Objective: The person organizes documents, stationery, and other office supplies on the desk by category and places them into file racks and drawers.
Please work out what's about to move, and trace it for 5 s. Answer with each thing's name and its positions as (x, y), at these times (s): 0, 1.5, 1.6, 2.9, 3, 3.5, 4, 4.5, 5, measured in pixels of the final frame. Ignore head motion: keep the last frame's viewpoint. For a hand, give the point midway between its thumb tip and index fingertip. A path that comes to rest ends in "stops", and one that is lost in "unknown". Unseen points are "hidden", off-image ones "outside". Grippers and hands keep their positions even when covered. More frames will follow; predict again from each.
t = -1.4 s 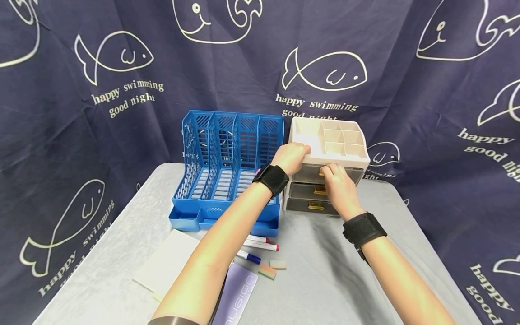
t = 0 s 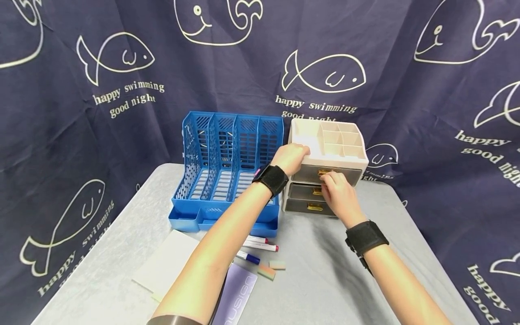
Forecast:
translucent gray drawer with gold handle: (317, 191) (321, 192) (321, 192) (322, 198) (321, 199) (322, 202) (324, 205) (324, 209) (325, 211)
right hand: (321, 183) (319, 195) (319, 195) (319, 204) (319, 206) (321, 213) (322, 219) (322, 225) (321, 227)

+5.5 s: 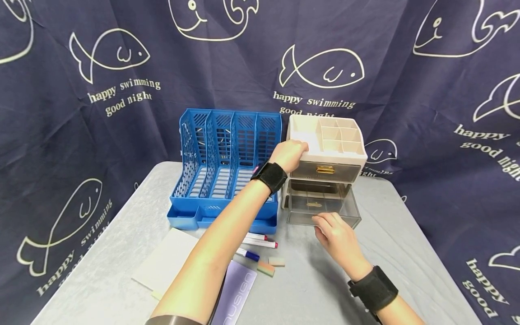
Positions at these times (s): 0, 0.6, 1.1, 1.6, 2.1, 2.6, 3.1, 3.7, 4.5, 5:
off-white eraser: (277, 261) (277, 261) (277, 261) (277, 261) (277, 261) (279, 259) (289, 249) (298, 234) (306, 211) (311, 194)
right hand: (314, 225) (291, 238) (278, 255) (274, 266) (274, 266) (277, 262) (288, 255) (297, 238) (305, 213) (310, 196)

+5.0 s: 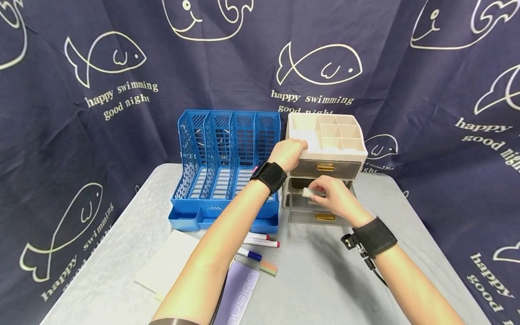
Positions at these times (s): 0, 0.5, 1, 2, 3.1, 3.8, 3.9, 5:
right hand: (309, 195) (308, 198) (308, 203) (310, 203) (305, 204) (287, 231) (282, 238) (267, 273)

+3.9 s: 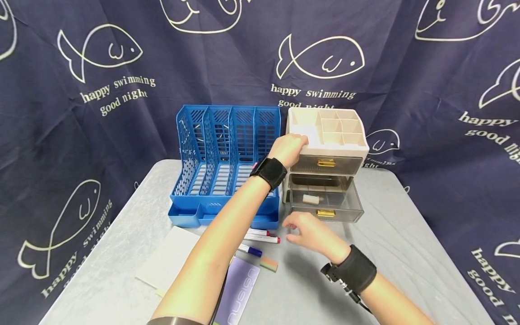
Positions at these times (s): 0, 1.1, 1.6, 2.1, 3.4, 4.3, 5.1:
orange and green eraser: (269, 264) (267, 262) (267, 263) (272, 260) (313, 234) (335, 221) (339, 198)
right hand: (283, 236) (267, 270) (267, 270) (272, 265) (312, 242) (335, 228) (342, 204)

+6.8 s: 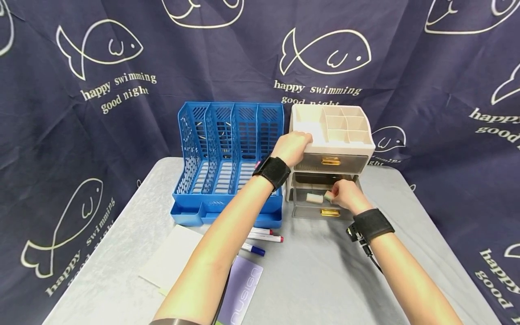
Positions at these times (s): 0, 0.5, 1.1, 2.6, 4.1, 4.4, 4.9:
translucent gray drawer with gold handle: (329, 203) (329, 203) (329, 203) (330, 203) (329, 194) (328, 190) (326, 187)
right hand: (333, 200) (332, 196) (333, 196) (325, 218) (325, 204) (324, 198) (323, 192)

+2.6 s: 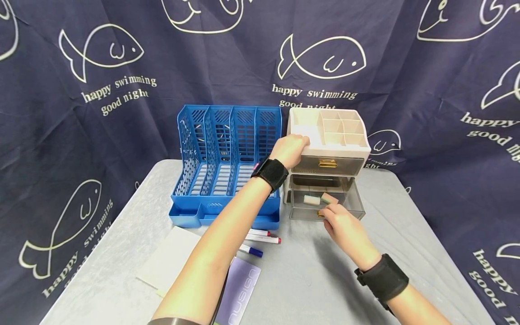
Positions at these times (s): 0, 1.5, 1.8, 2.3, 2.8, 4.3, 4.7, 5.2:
translucent gray drawer with gold handle: (327, 204) (326, 196) (325, 191) (323, 188) (323, 186) stops
right hand: (322, 219) (322, 205) (321, 199) (320, 193) (320, 189) (318, 185) (318, 196) (317, 205)

